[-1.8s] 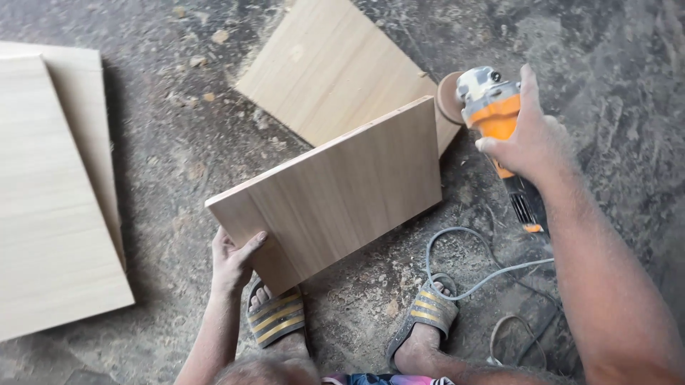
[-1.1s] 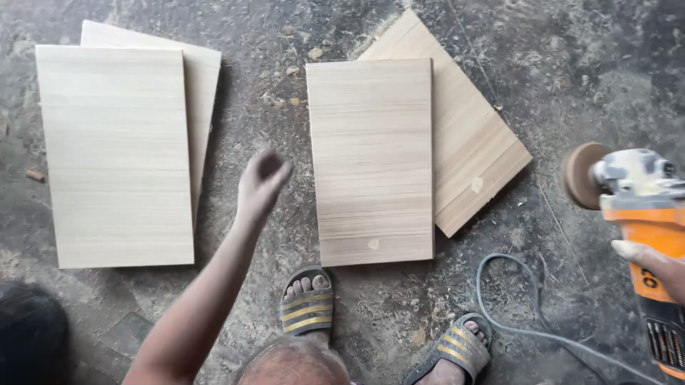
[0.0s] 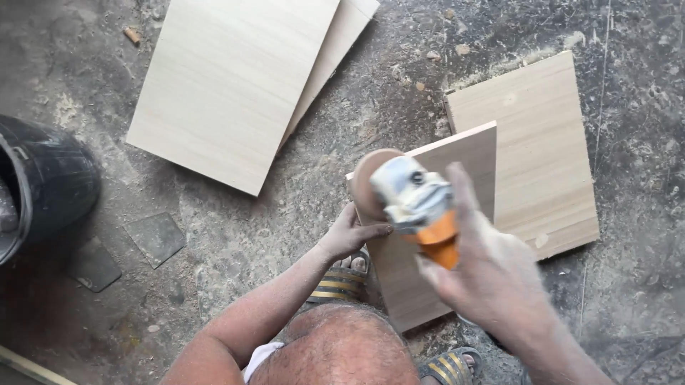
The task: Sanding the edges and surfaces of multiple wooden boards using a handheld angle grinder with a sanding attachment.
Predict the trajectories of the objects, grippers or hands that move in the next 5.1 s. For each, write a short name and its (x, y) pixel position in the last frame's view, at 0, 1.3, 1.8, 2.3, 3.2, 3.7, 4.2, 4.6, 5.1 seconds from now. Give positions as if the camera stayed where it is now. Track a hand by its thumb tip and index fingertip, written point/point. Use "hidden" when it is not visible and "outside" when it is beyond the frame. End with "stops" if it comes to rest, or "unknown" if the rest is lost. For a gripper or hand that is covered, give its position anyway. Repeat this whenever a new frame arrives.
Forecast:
orange angle grinder with sanding disc: (433, 230) hidden hidden outside hidden hidden outside (556, 150) (483, 107)
light wooden board: (417, 251) (417, 190) (442, 159) (449, 148) (641, 147) (511, 186) (518, 153) (510, 141) (510, 141)
left hand: (384, 231)/(381, 205) (348, 193)/(338, 172) (365, 138)/(367, 137) (378, 138)/(364, 131) (500, 186)/(524, 169) (467, 251)/(499, 258) (462, 253)/(512, 224) (443, 210)/(465, 175) (439, 204)/(460, 176)

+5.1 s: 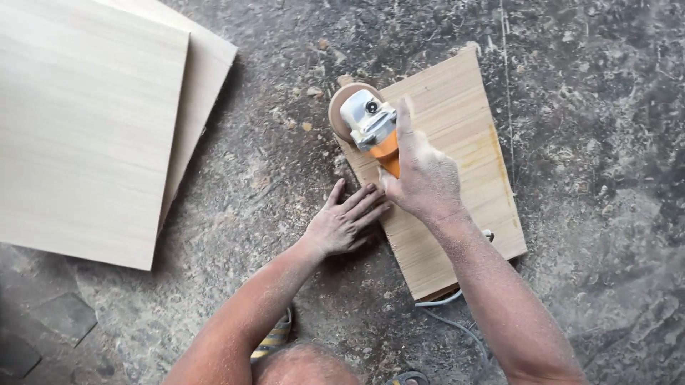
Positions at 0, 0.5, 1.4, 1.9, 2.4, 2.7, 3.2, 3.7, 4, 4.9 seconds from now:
orange angle grinder with sanding disc: (383, 150) (499, 98) (472, 115) (482, 111) (432, 132) (386, 171) (504, 132) (398, 188) (470, 170) (429, 208)
left hand: (370, 235)/(385, 206) (368, 231)/(384, 201) (370, 231)/(384, 200) (369, 230)/(384, 200) (366, 231)/(382, 201) (366, 235)/(379, 205) (365, 232)/(379, 203) (367, 248)/(374, 225) (326, 130)/(330, 114) (336, 111)/(343, 104)
right hand: (387, 170)/(404, 100) (481, 122)/(536, 55) (466, 136)/(504, 71) (472, 132)/(516, 66) (430, 156)/(462, 99) (395, 189)/(406, 127) (491, 152)/(536, 95) (407, 206)/(420, 146) (468, 191)/(499, 137) (429, 224)/(454, 176)

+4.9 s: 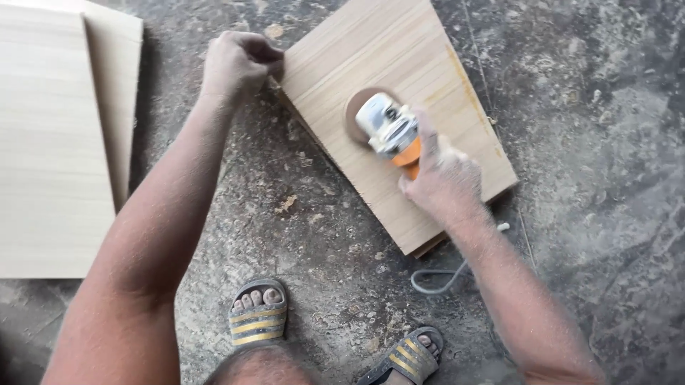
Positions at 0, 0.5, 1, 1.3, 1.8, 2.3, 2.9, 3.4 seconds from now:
orange angle grinder with sanding disc: (404, 151) (470, 118) (378, 186) (462, 147) (417, 172) (439, 186) (451, 179) (456, 209)
left hand: (280, 65)/(284, 54) (270, 65)/(277, 58) (278, 67)/(277, 58) (276, 66)/(276, 54) (276, 54)/(275, 46) (273, 60)/(271, 51) (266, 55)/(256, 50) (263, 51)/(249, 45)
right hand: (409, 169)/(422, 108) (462, 144)/(499, 71) (390, 197)/(391, 143) (464, 167)/(491, 109) (423, 188)/(442, 134) (440, 200)/(460, 149) (451, 200)/(480, 149) (458, 220)/(483, 175)

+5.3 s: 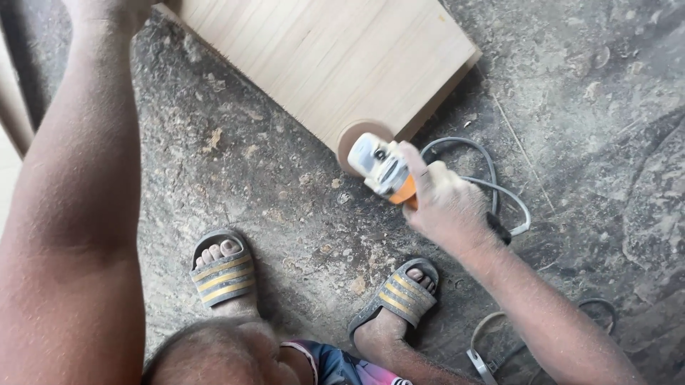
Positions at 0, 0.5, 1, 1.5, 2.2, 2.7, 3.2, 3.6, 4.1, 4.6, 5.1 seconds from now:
orange angle grinder with sanding disc: (398, 186) (506, 97) (400, 206) (600, 232) (579, 234) (445, 224) (349, 212) (371, 192) (412, 152) (459, 116) (455, 110)
light wooden board: (321, 43) (321, 43) (321, 43) (336, 28) (272, 31) (222, 28) (326, 50) (312, 58) (315, 57) (306, 57) (303, 61)
left hand: outside outside (176, 5)/outside (382, 180)/(353, 170) (274, 196)/(246, 166) (139, 117)/(45, 90) (225, 100)/(143, 52) (212, 97)/(141, 44) (211, 87)/(153, 38) (207, 83)/(162, 35) (202, 85)/(157, 36)
right hand: (413, 195)/(408, 143) (503, 124)/(541, 44) (407, 219)/(409, 164) (567, 251)/(668, 181) (551, 251)/(639, 182) (436, 237)/(458, 173) (350, 219)/(354, 171) (374, 201)/(384, 149) (408, 159)/(435, 103) (450, 131)/(492, 62) (448, 124)/(491, 54)

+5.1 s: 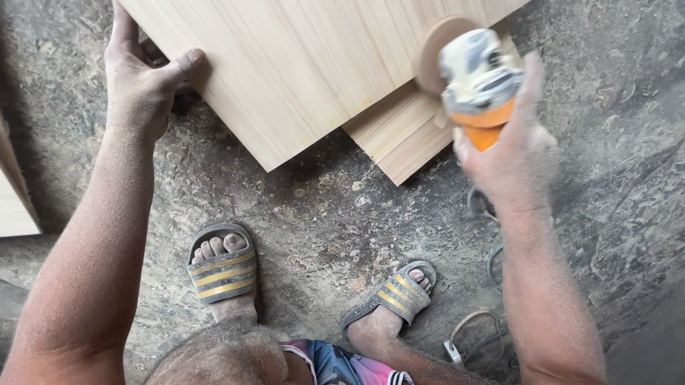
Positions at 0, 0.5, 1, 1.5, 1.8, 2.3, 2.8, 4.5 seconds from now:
orange angle grinder with sanding disc: (482, 113) (426, 138) (455, 135) (353, 200) (430, 156) (350, 197) (471, 131) hidden
light wooden board: (319, 37) (323, 39) (323, 43) (327, 47) (326, 49) (326, 44) (325, 42) (434, 192)
left hand: (199, 55)/outside (203, 55)/outside (202, 60)/(154, 3) (204, 60)/(158, 4) (204, 61)/(157, 5) (201, 61)/(151, 8) (205, 63)/outside (228, 205)/(180, 172)
right hand: (468, 126)/(534, 61) (419, 144)/(464, 88) (446, 144)/(496, 85) (361, 204)/(357, 155) (420, 159)/(464, 111) (359, 197)/(365, 151) (458, 143)/(523, 84) unknown

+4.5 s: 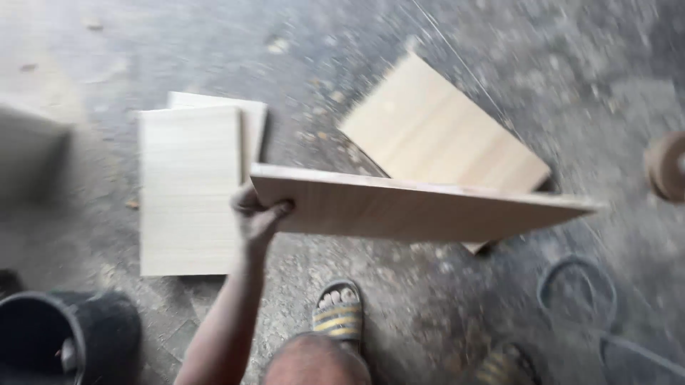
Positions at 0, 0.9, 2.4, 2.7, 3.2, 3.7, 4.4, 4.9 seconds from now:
orange angle grinder with sanding disc: hidden (436, 276) (367, 223) (424, 173) (538, 100) (624, 119) (279, 231) (378, 151)
light wooden board: (412, 206) (327, 161) (345, 146) (350, 155) (353, 159) (341, 143) (374, 159) (357, 179)
left hand: (302, 210)/(285, 193) (289, 226)/(271, 211) (283, 215)/(278, 203) (289, 218)/(281, 202) (295, 222)/(284, 208) (284, 210)/(277, 195) (307, 217)/(301, 200) (306, 214)/(302, 201)

